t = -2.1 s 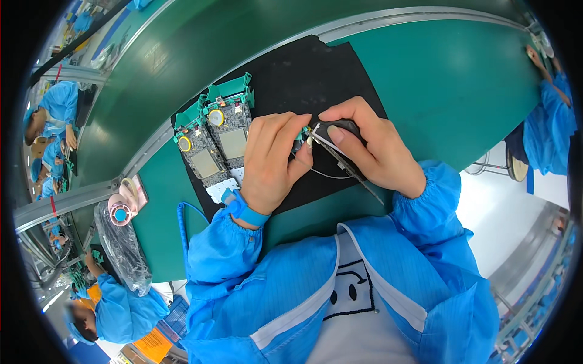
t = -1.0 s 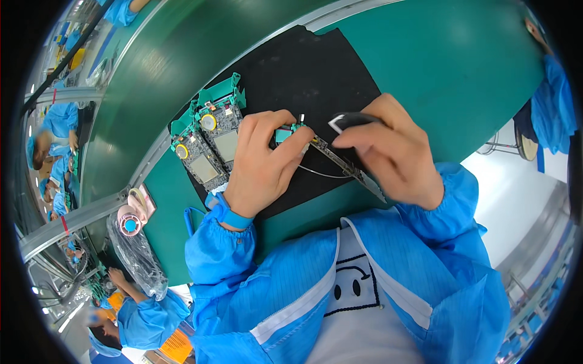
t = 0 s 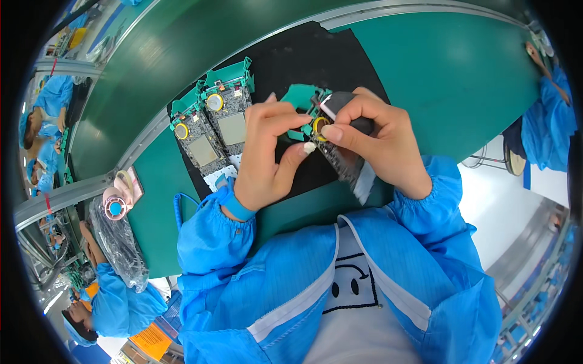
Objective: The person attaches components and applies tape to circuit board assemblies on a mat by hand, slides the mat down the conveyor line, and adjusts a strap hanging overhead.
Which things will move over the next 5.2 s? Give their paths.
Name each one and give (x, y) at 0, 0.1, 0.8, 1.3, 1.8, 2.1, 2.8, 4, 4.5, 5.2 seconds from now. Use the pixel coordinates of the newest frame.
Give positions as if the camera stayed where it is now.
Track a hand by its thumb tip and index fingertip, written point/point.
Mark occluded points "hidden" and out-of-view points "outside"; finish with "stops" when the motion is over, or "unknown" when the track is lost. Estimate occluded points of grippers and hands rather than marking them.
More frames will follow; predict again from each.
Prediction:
circuit board with green bracket: (335, 141) (333, 111) (332, 110) (331, 112) (333, 108) (334, 108) (334, 116) (329, 126) (329, 130) (323, 132)
black hand tool with white tip: (341, 106) (344, 103) (347, 110) (353, 116) (359, 121) (363, 124) (372, 130) (352, 62) (363, 54) (348, 59)
left hand: (305, 144)/(306, 118) (304, 137)/(304, 115) (310, 138)/(318, 151) (312, 139)/(319, 150) (314, 139)/(319, 147) (313, 139)/(319, 149) (312, 139)/(317, 151) (317, 147)/(317, 165) (316, 152)/(316, 167) (306, 149)/(306, 166)
right hand: (328, 137)/(337, 132) (332, 136)/(340, 128) (334, 137)/(342, 130) (341, 136)/(341, 127) (331, 140)/(329, 129) (332, 139)/(330, 130) (347, 153)/(352, 143) (353, 68)/(345, 59) (358, 53)/(349, 46) (348, 55)/(339, 44)

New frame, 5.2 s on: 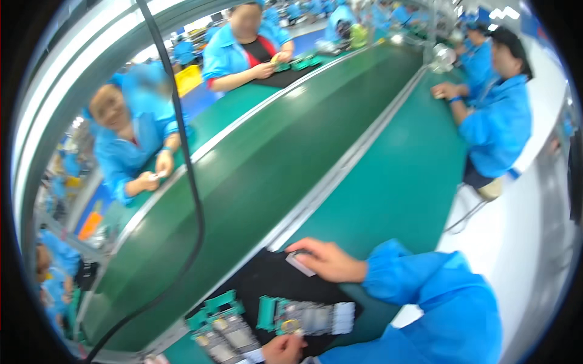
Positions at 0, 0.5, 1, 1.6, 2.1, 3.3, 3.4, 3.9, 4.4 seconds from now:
circuit board with green bracket: (305, 317) (308, 316) (307, 315) (311, 313) (309, 314) (292, 298) stops
black hand tool with white tip: (301, 261) (308, 263) (307, 263) (311, 263) (312, 263) (321, 314) (316, 316) (310, 317) (309, 316)
left hand: (297, 333)/(302, 342) (303, 330)/(305, 342) (303, 331)/(305, 341) (306, 331)/(310, 339) (304, 332)/(307, 340) (286, 316)/(300, 322) stops
right hand: (299, 259)/(290, 251) (300, 262)/(294, 258) (299, 263)/(293, 261) (304, 260)/(299, 258) (302, 263)/(297, 259) (319, 316)/(313, 305) (313, 319)/(308, 309) (305, 319)/(300, 311) (304, 318)/(299, 309)

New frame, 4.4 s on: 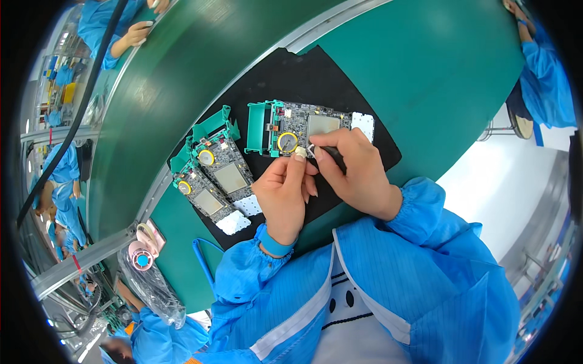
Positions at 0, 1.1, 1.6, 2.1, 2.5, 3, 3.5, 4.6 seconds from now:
circuit board with green bracket: (308, 128) (304, 121) (307, 127) (304, 132) (302, 131) (304, 134) (300, 131) (285, 114)
black hand tool with white tip: (328, 154) (315, 146) (364, 116) (341, 136) (342, 141) (343, 148) hidden (383, 95)
black mat: (278, 92) (278, 92) (278, 92) (278, 92) (278, 92) (278, 92) (278, 92) (262, 149)
left hand: (295, 154)/(310, 168) (285, 156)/(307, 171) (289, 154)/(310, 168) (303, 158)/(309, 175) (309, 155)/(309, 170) (303, 161)/(308, 172) (302, 159)/(309, 171) (293, 214)/(299, 191)
right hand: (319, 157)/(316, 142) (310, 145)/(306, 131) (360, 125)/(358, 104) (363, 139)/(348, 134) (351, 158)/(343, 152) (348, 155)/(342, 143) (322, 160)/(314, 147) (379, 93)/(375, 74)

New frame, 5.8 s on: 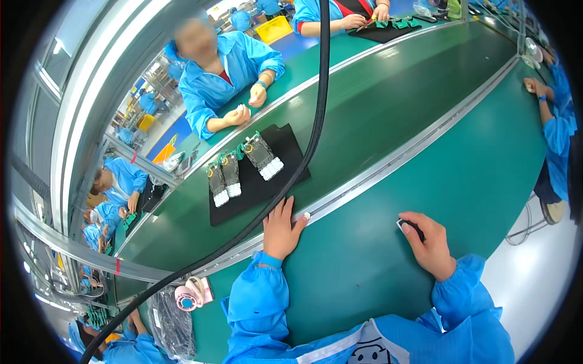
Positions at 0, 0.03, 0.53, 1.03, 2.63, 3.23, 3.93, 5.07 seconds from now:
black mat: (252, 179) (252, 178) (219, 176) stops
black cable: (308, 157) (308, 157) (308, 157) (386, 120) hidden hidden outside hidden
left hand: (304, 218)/(290, 198) (304, 218)/(290, 199) (307, 207)/(294, 185) unknown

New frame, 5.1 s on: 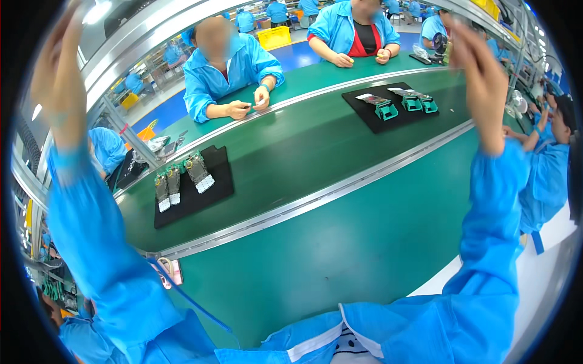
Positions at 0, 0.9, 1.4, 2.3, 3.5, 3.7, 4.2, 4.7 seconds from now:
black hand tool with white tip: hidden (356, 221) (349, 229) (348, 202) (361, 258) (363, 273) (373, 267) (382, 262)
right hand: (458, 48)/(450, 27) (355, 223)/(346, 209) (346, 226)/(335, 218) (345, 195)/(336, 192) (368, 270)/(358, 268) (370, 289)/(360, 287) (381, 282)/(369, 282) (392, 274)/(381, 274)

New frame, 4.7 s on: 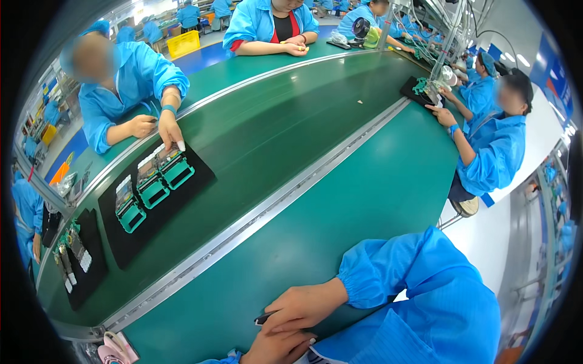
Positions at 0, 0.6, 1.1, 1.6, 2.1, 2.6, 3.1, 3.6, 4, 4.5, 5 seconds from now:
left hand: (309, 345)/(311, 337) (338, 322)/(340, 315) (374, 266)/(374, 263) (382, 249)/(380, 246) (384, 250)/(384, 245) (386, 240)/(386, 236) (389, 233)/(384, 232) (382, 228)/(381, 227) (375, 232)/(382, 225) (375, 229)/(378, 225) (381, 228)/(380, 228)
right hand: (279, 331)/(267, 332) (304, 286)/(289, 281) (336, 230)/(327, 227) (342, 220)/(332, 217) (347, 221)/(336, 217) (351, 213)/(340, 209) (350, 205)/(340, 202) (348, 206)/(339, 201) unknown

